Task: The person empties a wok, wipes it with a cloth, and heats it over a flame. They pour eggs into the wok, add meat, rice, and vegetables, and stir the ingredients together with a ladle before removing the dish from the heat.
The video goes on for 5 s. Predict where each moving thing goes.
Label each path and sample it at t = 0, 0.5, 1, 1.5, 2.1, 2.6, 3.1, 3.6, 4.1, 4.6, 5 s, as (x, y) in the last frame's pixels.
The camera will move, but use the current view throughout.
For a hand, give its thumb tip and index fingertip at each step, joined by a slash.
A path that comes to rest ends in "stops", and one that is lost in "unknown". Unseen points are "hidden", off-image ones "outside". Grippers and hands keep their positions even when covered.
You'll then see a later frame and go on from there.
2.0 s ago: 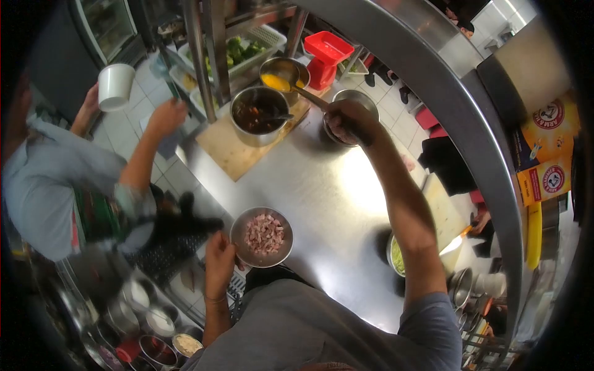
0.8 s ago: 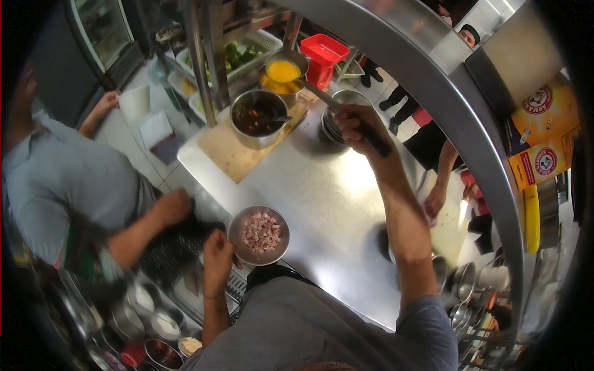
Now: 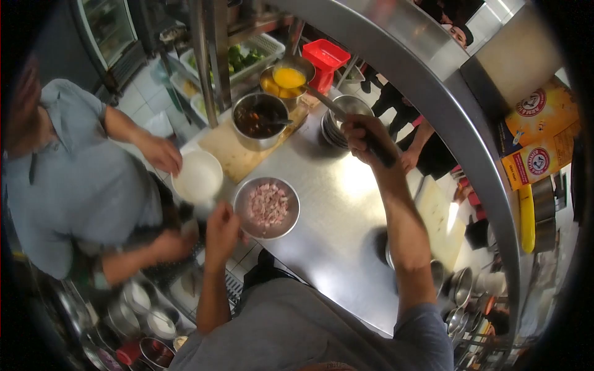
long steel ladle with wooden handle: (327, 102) (331, 118) (401, 220) outside outside outside outside hidden hidden hidden hidden
small steel bowl for diced meat: (266, 208) (247, 114) (283, 128) (394, 255) (406, 366) outside outside outside outside outside outside
left hand: (237, 216)/(235, 220) (234, 126)/(229, 131) (270, 128)/(268, 128) (381, 255)/(379, 254) (412, 358)/(409, 359) (422, 365)/(422, 365) outside outside outside outside outside
right hand: (350, 113)/(352, 122) (352, 128)/(351, 133) (415, 239)/(414, 247) outside outside outside outside unknown

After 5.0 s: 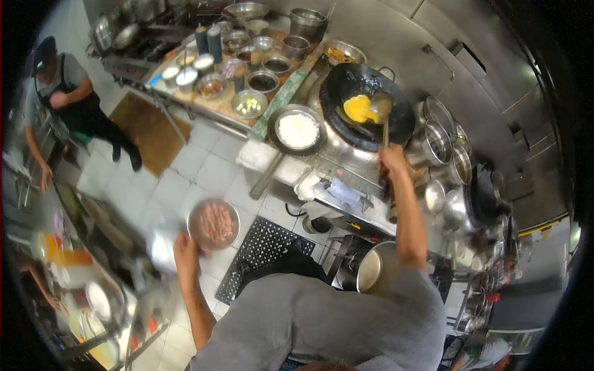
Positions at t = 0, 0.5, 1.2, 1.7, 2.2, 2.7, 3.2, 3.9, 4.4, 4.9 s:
long steel ladle with wooden handle: (386, 134) (383, 132) (384, 133) (374, 133) (391, 142) (392, 131) (381, 138) (381, 138) (393, 151) (401, 153)
small steel bowl for diced meat: (213, 224) (261, 193) (274, 141) (267, 143) (276, 136) (274, 138) (292, 131) (302, 133) (339, 92) (387, 90)
left hand: (193, 237)/(192, 240) (240, 207)/(238, 211) (251, 145)/(248, 147) (244, 147)/(242, 149) (254, 138)/(250, 140) (253, 143)/(249, 144) (268, 132)/(266, 132) (279, 132)/(277, 133) (318, 94)/(322, 93) (372, 94)/(374, 94)
right hand: (382, 146)/(380, 151) (392, 151)/(389, 144) (385, 150)/(389, 142) (387, 165)/(390, 151) (408, 173)/(408, 161) (403, 161)/(404, 151) (393, 168)/(392, 158) (385, 165)/(388, 155) (390, 189)/(399, 177) (399, 194)/(409, 181)

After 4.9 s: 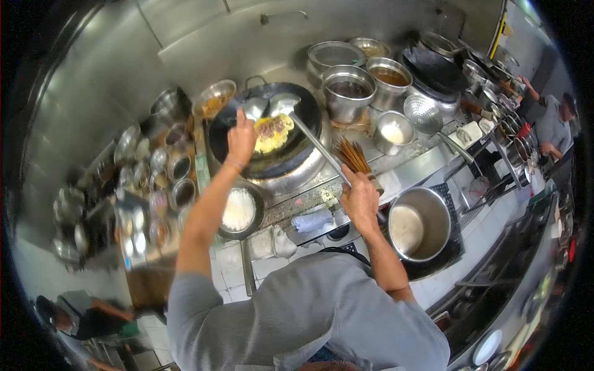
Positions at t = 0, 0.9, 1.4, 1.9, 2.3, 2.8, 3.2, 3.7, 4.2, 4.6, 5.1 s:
long steel ladle with wooden handle: (319, 147) (357, 149) (383, 210) stops
small steel bowl for diced meat: (253, 109) (210, 223) (324, 223) (421, 297) outside outside outside outside (480, 370) hidden hidden
left hand: (247, 128)/(249, 126) (198, 232)/(200, 230) (308, 234)/(307, 215) (396, 295)/(394, 287) (375, 303)/(373, 299) (379, 288)/(377, 286) (385, 295)/(383, 292) (360, 289)/(359, 286) (356, 294)/(353, 292) (309, 277)/(309, 276) (220, 222)/(224, 229)
right hand: (350, 190)/(347, 169) (370, 200)/(373, 183) (374, 241)/(375, 244) (425, 315)/(424, 314) outside outside outside outside (468, 370)/outside (483, 355)/(489, 354) (426, 255)/(426, 248)

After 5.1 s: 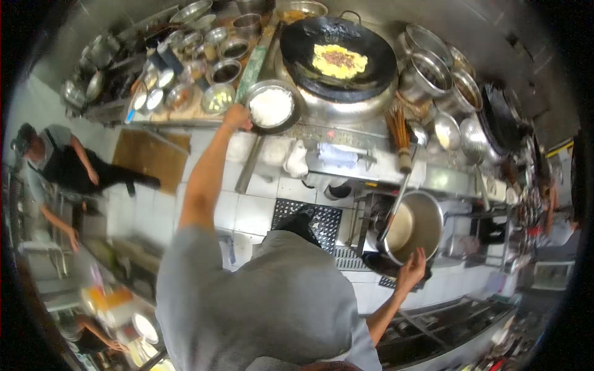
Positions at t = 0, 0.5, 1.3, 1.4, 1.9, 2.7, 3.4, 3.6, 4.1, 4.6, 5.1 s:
long steel ladle with wooden handle: (401, 193) (408, 180) (405, 181) (404, 184) (402, 189) (396, 200) (399, 185) stops
steel bowl for rice: (271, 106) (274, 105) (296, 35) (326, 26) (351, 35) (388, 203) (380, 336) outside outside outside hidden
steel bowl for chopped vegetables: outside outside outside outside outside outside outside outside outside (393, 304) outside
left hand: (248, 110)/(249, 119) (252, 107)/(248, 114) (269, 38)/(272, 33) (304, 24)/(305, 21) (334, 32)/(335, 31) (331, 33)/(328, 32) (367, 313)/(368, 311) (368, 308)/(368, 305) (366, 286)/(364, 286) (378, 286)/(380, 286) outside
right hand: (413, 255)/(416, 249) (390, 220)/(391, 216) (391, 217)/(390, 214) (389, 222)/(388, 219) (381, 253)/(381, 251) (384, 274)/(387, 269) (360, 329)/(363, 322) outside outside (382, 318)/(382, 313) (407, 274)/(405, 267)

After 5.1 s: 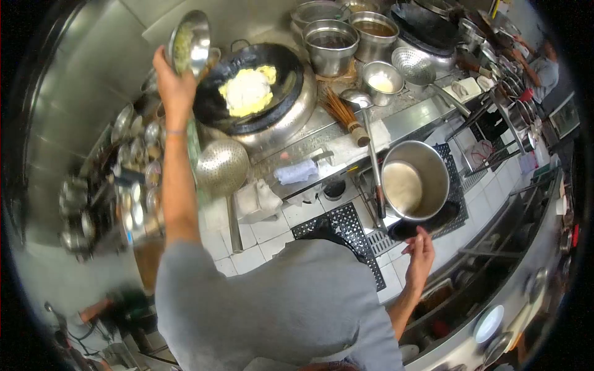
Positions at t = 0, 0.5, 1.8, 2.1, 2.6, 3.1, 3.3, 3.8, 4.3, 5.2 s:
long steel ladle with wooden handle: (372, 153) (372, 153) (372, 153) (372, 153) (372, 147) (327, 71) (287, 86) (270, 73) (251, 61) (240, 44)
steel bowl for chopped vegetables: (189, 45) (211, 92) (461, 363) (467, 359) hidden hidden hidden hidden hidden hidden
left hand: (183, 67)/(164, 47) (202, 98)/(202, 86) (362, 246)/(360, 243) (329, 265)/(331, 258) (292, 263)/(289, 260) (237, 119)/(235, 121) (259, 100)/(255, 105) (270, 103)/(265, 118) (264, 106)/(257, 113) (266, 108)/(263, 119)
right hand: (420, 235)/(417, 228) (410, 241)/(407, 236) (452, 366)/(452, 365) (462, 355)/(461, 349) (368, 181)/(376, 169) (334, 108)/(331, 87) (309, 104)/(297, 89) (264, 74)/(264, 55) (223, 31)/(231, 42) (214, 33)/(221, 42)

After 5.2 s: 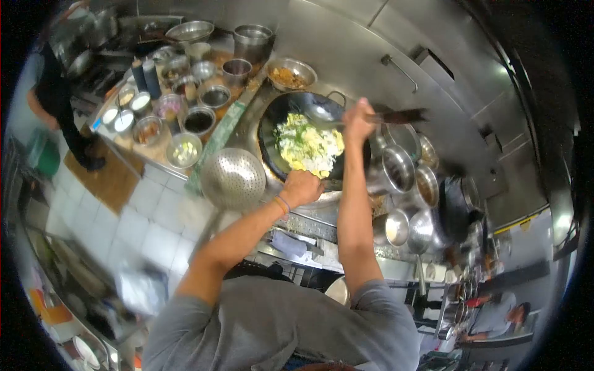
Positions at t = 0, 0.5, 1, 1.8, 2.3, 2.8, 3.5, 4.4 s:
long steel ladle with wooden handle: (357, 120) (350, 121) (339, 145) (413, 166) (360, 132) (348, 175) (324, 198) (341, 194)
pale blue folded cloth: (289, 245) (289, 245) (289, 245) (289, 245) (289, 245) (289, 245) (292, 247) (304, 174)
left hand: (323, 187)/(310, 190) (323, 183)/(312, 188) (320, 182)/(311, 187) (313, 187)/(309, 184) (257, 203)/(259, 196) (260, 197)/(264, 192) (296, 240)/(291, 230) (300, 169)/(307, 150)
right hand: (363, 99)/(357, 111) (358, 88)/(352, 101) (353, 117)/(350, 131) (438, 147)/(417, 161) (371, 109)/(362, 121) (344, 172)/(347, 173) (306, 261)/(306, 263) (298, 200)/(294, 198)

